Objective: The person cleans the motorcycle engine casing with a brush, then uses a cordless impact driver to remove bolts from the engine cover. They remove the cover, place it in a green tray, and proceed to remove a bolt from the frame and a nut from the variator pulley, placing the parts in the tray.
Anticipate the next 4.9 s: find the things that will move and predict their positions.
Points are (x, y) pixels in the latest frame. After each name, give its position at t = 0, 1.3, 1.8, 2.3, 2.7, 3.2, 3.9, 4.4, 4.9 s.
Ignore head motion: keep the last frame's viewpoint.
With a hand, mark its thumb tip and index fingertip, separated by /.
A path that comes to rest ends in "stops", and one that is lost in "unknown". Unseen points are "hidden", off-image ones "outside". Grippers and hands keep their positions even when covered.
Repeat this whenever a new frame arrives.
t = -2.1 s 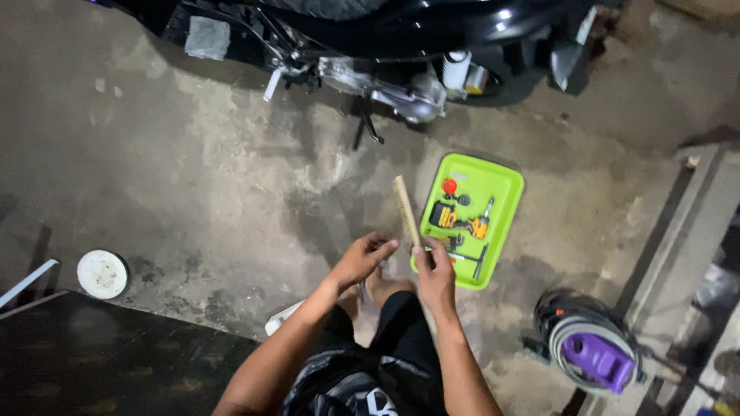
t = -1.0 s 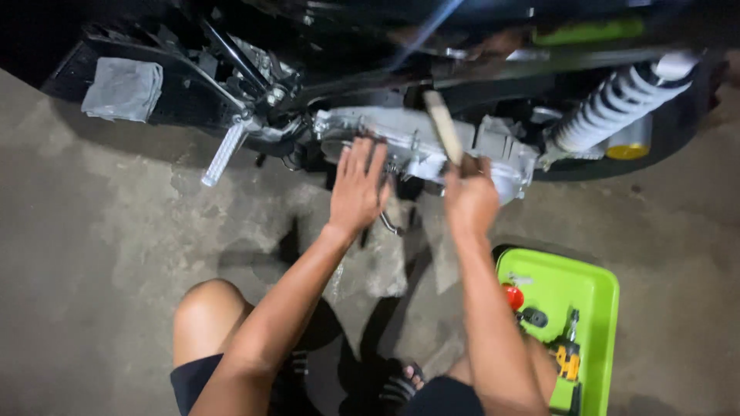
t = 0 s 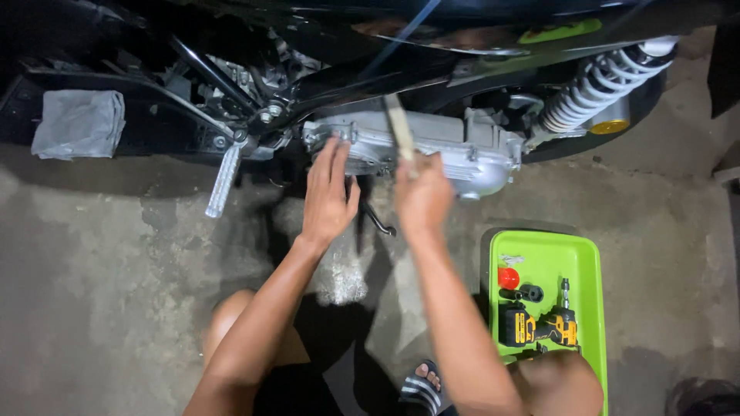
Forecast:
wooden-handled wire brush: (401, 133) (396, 140) (443, 149) (475, 159) (516, 169) (512, 152) (508, 162) (531, 177) (551, 199)
left hand: (352, 177)/(342, 138) (343, 173)/(331, 128) (350, 173)/(337, 127) (349, 171)/(339, 124) (414, 179)/(412, 141) (447, 175)/(444, 136) (446, 172)/(447, 136) (433, 174)/(453, 139) (430, 174)/(455, 140)
right hand: (405, 165)/(424, 159) (424, 177)/(433, 162) (455, 182)/(465, 169) (472, 190)/(482, 181) (515, 199)/(525, 194) (517, 191)/(525, 188) (524, 198)/(530, 190) (541, 218)/(548, 212) (581, 233)/(589, 220)

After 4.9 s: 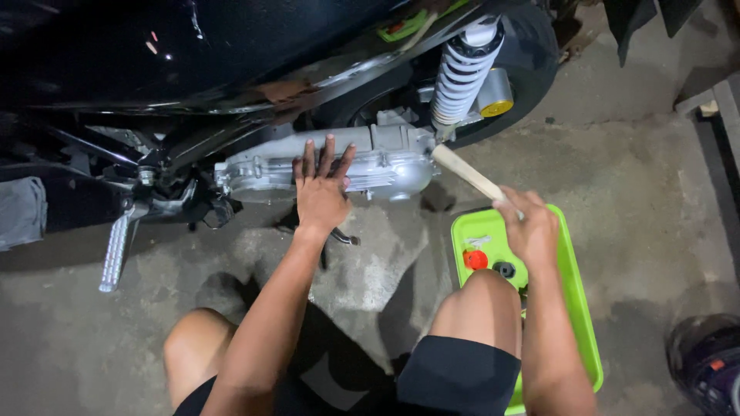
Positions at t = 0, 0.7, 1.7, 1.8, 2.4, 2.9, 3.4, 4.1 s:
wooden-handled wire brush: (472, 177) (525, 193) (519, 199) (516, 207) (514, 234) (505, 218) stops
yellow and black cordless impact driver: (530, 297) (530, 297) (530, 297) (530, 297) (530, 297) (530, 297) (521, 299) (562, 322)
left hand: (344, 182)/(353, 146) (362, 175)/(354, 132) (386, 205)/(373, 218) (382, 189)/(373, 195) (386, 168)/(370, 141) (395, 169)/(381, 142) (399, 174)/(392, 151) (408, 264)/(415, 251)
right hand: (497, 204)/(503, 189) (546, 218)/(546, 206) (526, 228)/(513, 228) (521, 240)/(516, 232) (488, 236)/(483, 248) (476, 218)/(481, 228) (511, 294)/(528, 312) (544, 327)/(565, 321)

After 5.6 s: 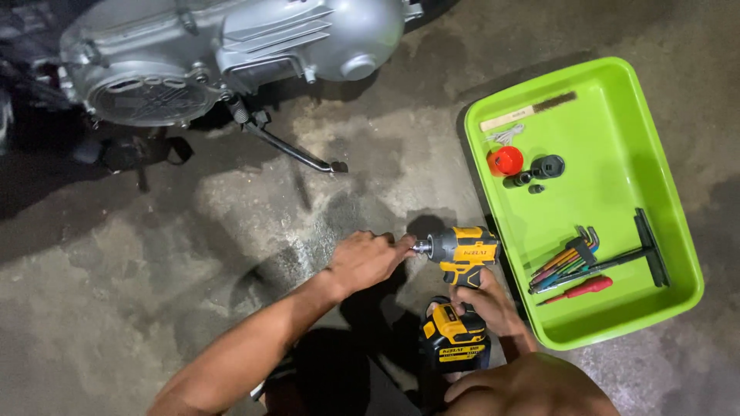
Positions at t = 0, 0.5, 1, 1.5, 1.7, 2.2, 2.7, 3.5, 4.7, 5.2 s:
yellow and black cordless impact driver: (462, 277) (455, 246) (437, 254) (454, 253) (454, 253) (454, 253) (433, 270) (420, 282) (444, 269) (459, 274)
small black socket: hidden hidden hidden hidden (512, 216) (530, 205) (541, 192) (431, 194) (376, 197) (365, 212)
left hand: (407, 259)/(406, 242) (422, 224)/(436, 225) (420, 221)/(429, 215) (438, 206)/(455, 189) (501, 196)/(518, 182) (436, 195)/(425, 169) (426, 196)/(427, 182) (421, 194)/(433, 197) (374, 179)/(376, 190) (358, 188)/(360, 202)
right hand: (458, 295)/(455, 285) (436, 266)/(438, 253) (423, 266)/(441, 238) (504, 258)/(511, 218) (508, 232)/(520, 208) (516, 203)/(525, 202) (537, 196)/(547, 190) (423, 216)/(428, 201) (432, 283)/(429, 272) (442, 294)/(431, 272)

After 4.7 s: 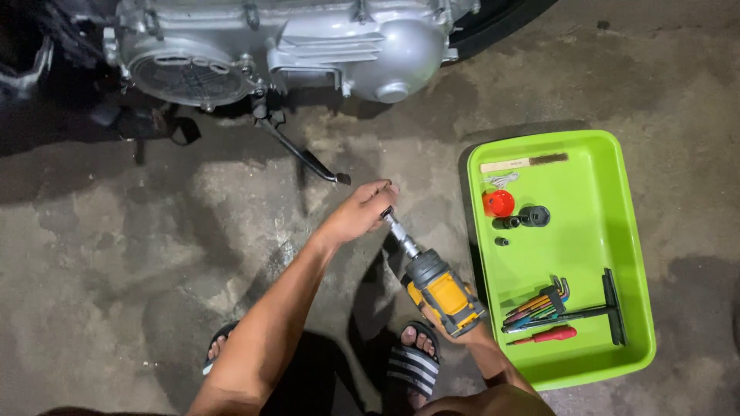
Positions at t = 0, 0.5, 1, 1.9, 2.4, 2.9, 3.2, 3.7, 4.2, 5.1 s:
yellow and black cordless impact driver: (441, 294) (459, 301) (437, 292) (252, 194) (221, 169) (212, 171) (206, 180) (265, 200) (307, 162) (296, 159)
small black socket: (388, 215) (382, 227) (361, 212) (195, 80) (166, 41) (167, 45) (168, 60) (217, 79) (272, 45) (274, 42)
left hand: (394, 198)/(393, 208) (382, 204)/(380, 217) (353, 180)/(357, 205) (190, 89)/(235, 99) (153, 53)/(203, 66) (135, 56)/(200, 60) (131, 54)/(194, 60) (151, 50)/(208, 53) (162, 58)/(199, 70) (254, 29)/(284, 43)
right hand: (425, 305)/(423, 294) (439, 317)/(432, 294) (421, 306)/(420, 290) (252, 207)/(254, 194) (225, 185)/(232, 171) (214, 188)/(213, 173) (213, 190)/(214, 178) (242, 205)/(246, 191) (286, 170)/(289, 158) (283, 172)/(291, 160)

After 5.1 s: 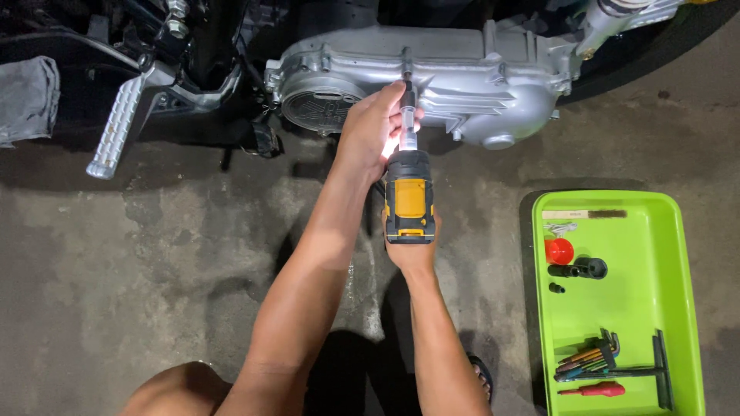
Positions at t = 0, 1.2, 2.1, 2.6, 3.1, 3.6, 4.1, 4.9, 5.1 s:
yellow and black cordless impact driver: (409, 199) (477, 193) (493, 231) (531, 219) (535, 208) (525, 207) (521, 213) (531, 239) (506, 230)
small black socket: (408, 95) (479, 85) (498, 118) (546, 116) (546, 105) (548, 104) (547, 111) (556, 146) (521, 144)
long steel cover bolt: hidden hidden (478, 89) (508, 151) hidden hidden hidden hidden hidden
left hand: (397, 83)/(414, 95) (479, 105)/(478, 131) (498, 93)/(465, 97) (505, 152)/(508, 159) (522, 148)/(523, 153) (526, 147)/(530, 158) (534, 148)/(530, 159) (547, 128)/(531, 131) (503, 184)/(499, 190)
right hand: (386, 206)/(395, 197) (450, 197)/(455, 190) (467, 225)/(474, 216) (506, 217)/(512, 202) (511, 207)/(518, 195) (497, 205)/(506, 185) (496, 212)/(505, 199) (506, 235)/(515, 220) (486, 227)/(493, 213)

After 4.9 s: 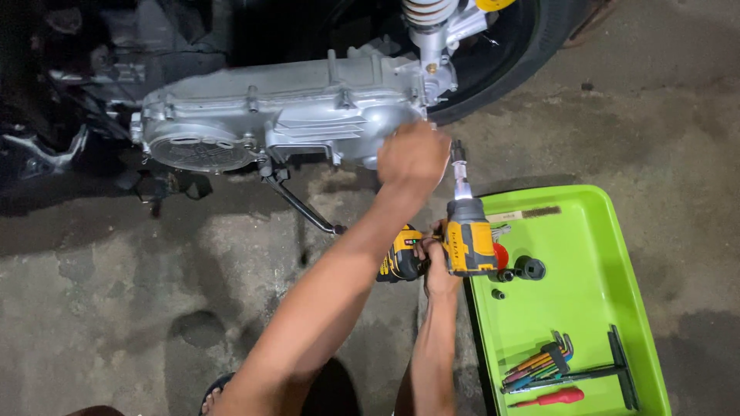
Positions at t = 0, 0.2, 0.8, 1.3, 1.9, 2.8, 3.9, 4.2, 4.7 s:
yellow and black cordless impact driver: (451, 243) (431, 238) (404, 222) (401, 216) (405, 222) (381, 247) (371, 226) (367, 229) (364, 234)
small black socket: (457, 151) (430, 153) (407, 143) (402, 142) (402, 148) (378, 171) (365, 157) stops
left hand: (438, 136)/(427, 141) (410, 194)/(411, 199) (376, 170)/(376, 180) (403, 150)/(413, 161) (393, 148)/(400, 143) (362, 173)/(364, 187) (368, 168)/(378, 173) (363, 169)/(378, 171) (361, 152)/(365, 161)
right hand: (427, 242)/(434, 227) (412, 237)/(417, 222) (388, 218)/(393, 205) (381, 217)/(387, 204) (378, 223)/(384, 215) (363, 246)/(368, 232) (350, 230)/(351, 224) (344, 232)/(346, 224) (341, 234)/(346, 225)

